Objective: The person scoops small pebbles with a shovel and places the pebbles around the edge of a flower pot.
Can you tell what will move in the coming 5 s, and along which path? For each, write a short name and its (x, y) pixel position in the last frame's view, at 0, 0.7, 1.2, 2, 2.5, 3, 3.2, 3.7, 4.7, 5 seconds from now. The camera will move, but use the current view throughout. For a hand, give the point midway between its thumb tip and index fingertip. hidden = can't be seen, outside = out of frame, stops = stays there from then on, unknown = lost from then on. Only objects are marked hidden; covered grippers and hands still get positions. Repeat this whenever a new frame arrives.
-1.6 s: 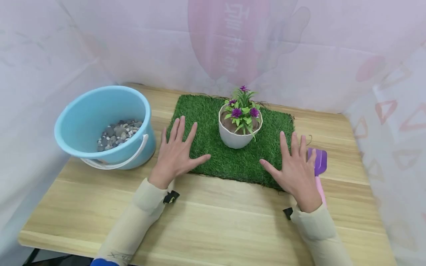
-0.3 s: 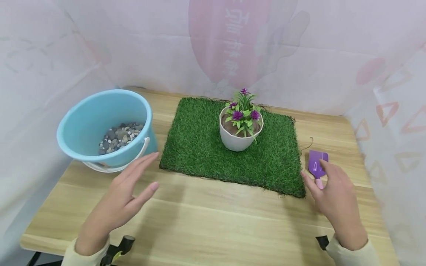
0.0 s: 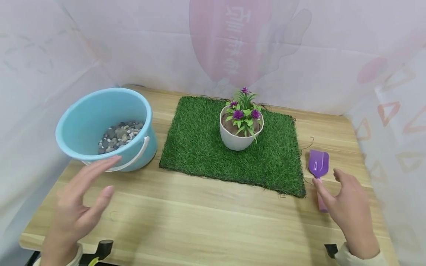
light blue plastic bucket: (107, 130) (107, 130) (107, 130) (108, 130) (107, 130) (107, 130) (108, 129) (107, 130) (110, 144) (111, 153)
purple shovel with pink handle: (319, 177) (319, 177) (319, 177) (319, 178) (322, 177) (329, 175) stops
left hand: (109, 173) (37, 141) (46, 124) (57, 116) (58, 119) (57, 120) (57, 120) (58, 121) (60, 132) (60, 140)
right hand: (318, 176) (323, 192) (319, 195) (314, 200) (324, 194) (334, 186) (336, 184) stops

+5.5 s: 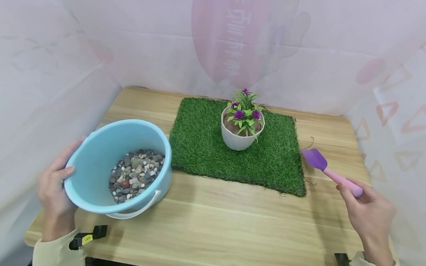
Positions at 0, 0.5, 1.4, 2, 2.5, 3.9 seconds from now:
light blue plastic bucket: (119, 169) (131, 185) (156, 191) (169, 189) (175, 187) (176, 185)
purple shovel with pink handle: (328, 171) (324, 170) (319, 165) (319, 161) (321, 159) (293, 156)
left hand: (71, 154) (81, 164) (107, 164) (122, 163) (130, 158) (132, 153)
right hand: (337, 182) (335, 181) (330, 175) (332, 171) (335, 169) (322, 166)

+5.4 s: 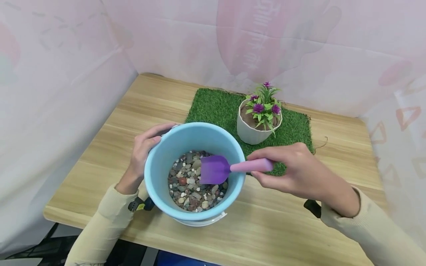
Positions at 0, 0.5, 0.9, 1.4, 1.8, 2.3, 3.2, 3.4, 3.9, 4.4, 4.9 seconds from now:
purple shovel with pink handle: (233, 168) (229, 169) (226, 169) (220, 173) (217, 173) (217, 172) (207, 172) (207, 172) (205, 174) (199, 176) (200, 176)
scoopful of small pebbles: hidden hidden hidden hidden hidden hidden (190, 181) (188, 181) (185, 183) (180, 185) (177, 187)
right hand: (244, 167) (238, 169) (231, 172) (227, 175) (216, 178) (213, 176) (202, 175) (203, 175) (201, 176) (198, 176) (203, 174)

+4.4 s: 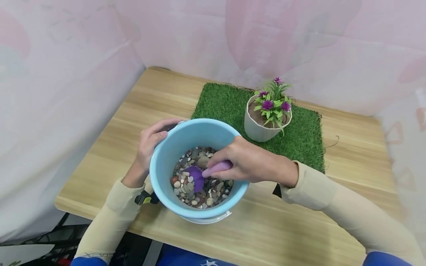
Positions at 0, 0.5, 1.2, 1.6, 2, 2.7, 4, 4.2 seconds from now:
purple shovel with pink handle: (205, 174) (206, 174) (205, 170) (210, 168) (215, 166) (232, 163) (280, 160) (288, 160)
scoopful of small pebbles: (185, 183) (183, 184) (179, 182) (178, 179) (182, 174) (195, 166) (238, 154) (245, 152)
right hand: (204, 173) (209, 172) (210, 168) (221, 164) (230, 161) (253, 161) (303, 163) (311, 164)

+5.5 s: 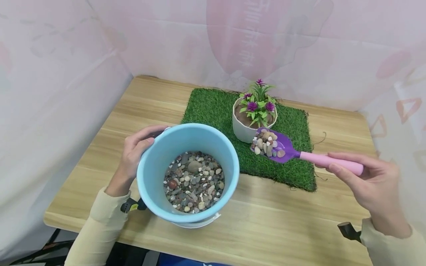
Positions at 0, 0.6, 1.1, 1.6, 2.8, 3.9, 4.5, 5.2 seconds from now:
purple shovel with pink handle: (304, 156) (315, 147) (312, 139) (306, 134) (299, 123) (292, 112) (293, 109) (298, 110)
scoopful of small pebbles: (267, 144) (282, 133) (283, 127) (278, 123) (274, 118) (270, 117) hidden hidden
right hand: (325, 161) (335, 154) (329, 144) (320, 137) (307, 124) (293, 106) (295, 103) (303, 102)

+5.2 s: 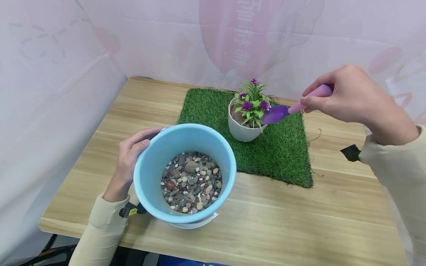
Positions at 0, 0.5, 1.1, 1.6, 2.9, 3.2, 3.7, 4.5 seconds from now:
purple shovel with pink handle: (293, 109) (305, 113) (310, 115) (309, 119) (253, 143) (239, 150) (228, 160) (212, 166)
right hand: (297, 100) (314, 108) (328, 107) (331, 113) (275, 138) (250, 151) (229, 163) (221, 157)

